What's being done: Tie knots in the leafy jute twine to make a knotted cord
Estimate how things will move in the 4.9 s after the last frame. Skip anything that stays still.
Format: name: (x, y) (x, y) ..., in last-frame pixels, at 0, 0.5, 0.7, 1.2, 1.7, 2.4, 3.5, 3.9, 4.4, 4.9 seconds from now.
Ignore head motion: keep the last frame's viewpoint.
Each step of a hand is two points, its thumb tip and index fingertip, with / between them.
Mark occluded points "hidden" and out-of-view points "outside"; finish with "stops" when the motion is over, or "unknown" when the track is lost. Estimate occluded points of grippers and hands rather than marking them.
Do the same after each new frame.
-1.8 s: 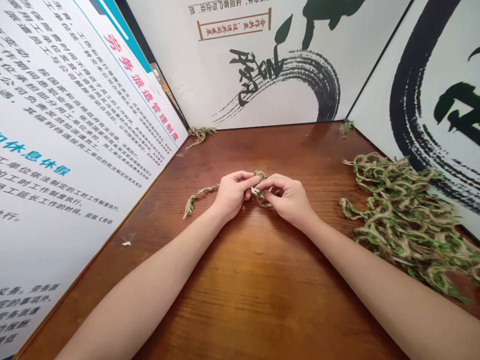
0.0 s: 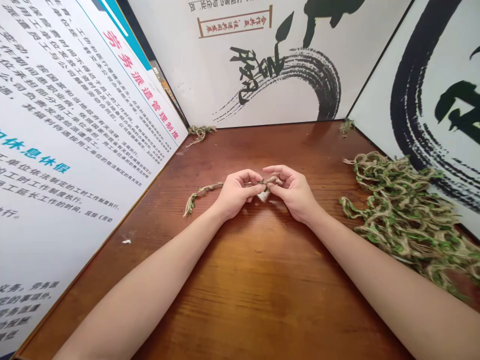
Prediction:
left hand: (269, 187)/(261, 183) (266, 185)/(259, 182) (268, 186)/(261, 183) (268, 187)/(261, 184) (265, 183)/(260, 178) (252, 178)/(254, 176) (261, 183)/(270, 183) (264, 179)/(268, 188) (267, 184)/(262, 173) (263, 177)/(258, 177)
right hand: (264, 185)/(263, 172) (267, 178)/(268, 174) (271, 178)/(270, 174) (280, 160)/(279, 181) (269, 173)/(269, 176) (269, 172)/(271, 176) (269, 170)/(271, 177) (265, 179)/(268, 179) (265, 184)/(262, 187) (262, 182)/(263, 181)

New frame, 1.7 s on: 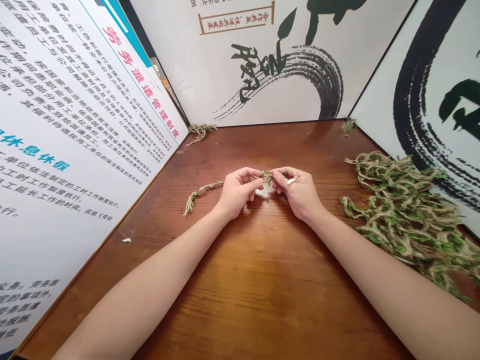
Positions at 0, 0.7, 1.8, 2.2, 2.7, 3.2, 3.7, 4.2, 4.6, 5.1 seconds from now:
left hand: (266, 182)/(261, 178) (253, 177)/(254, 176) (262, 183)/(271, 182) (265, 178)/(269, 188) (268, 183)/(262, 173) (264, 176)/(258, 176) (266, 181)/(261, 177) (267, 183)/(266, 179) (265, 182)/(263, 176) (263, 182)/(263, 176)
right hand: (270, 173)/(270, 176) (270, 171)/(272, 175) (271, 169)/(272, 176) (266, 178)/(269, 178) (266, 184)/(263, 186) (263, 182)/(264, 181) (262, 186)/(265, 190) (263, 178)/(268, 184) (260, 183)/(264, 174) (264, 183)/(261, 176)

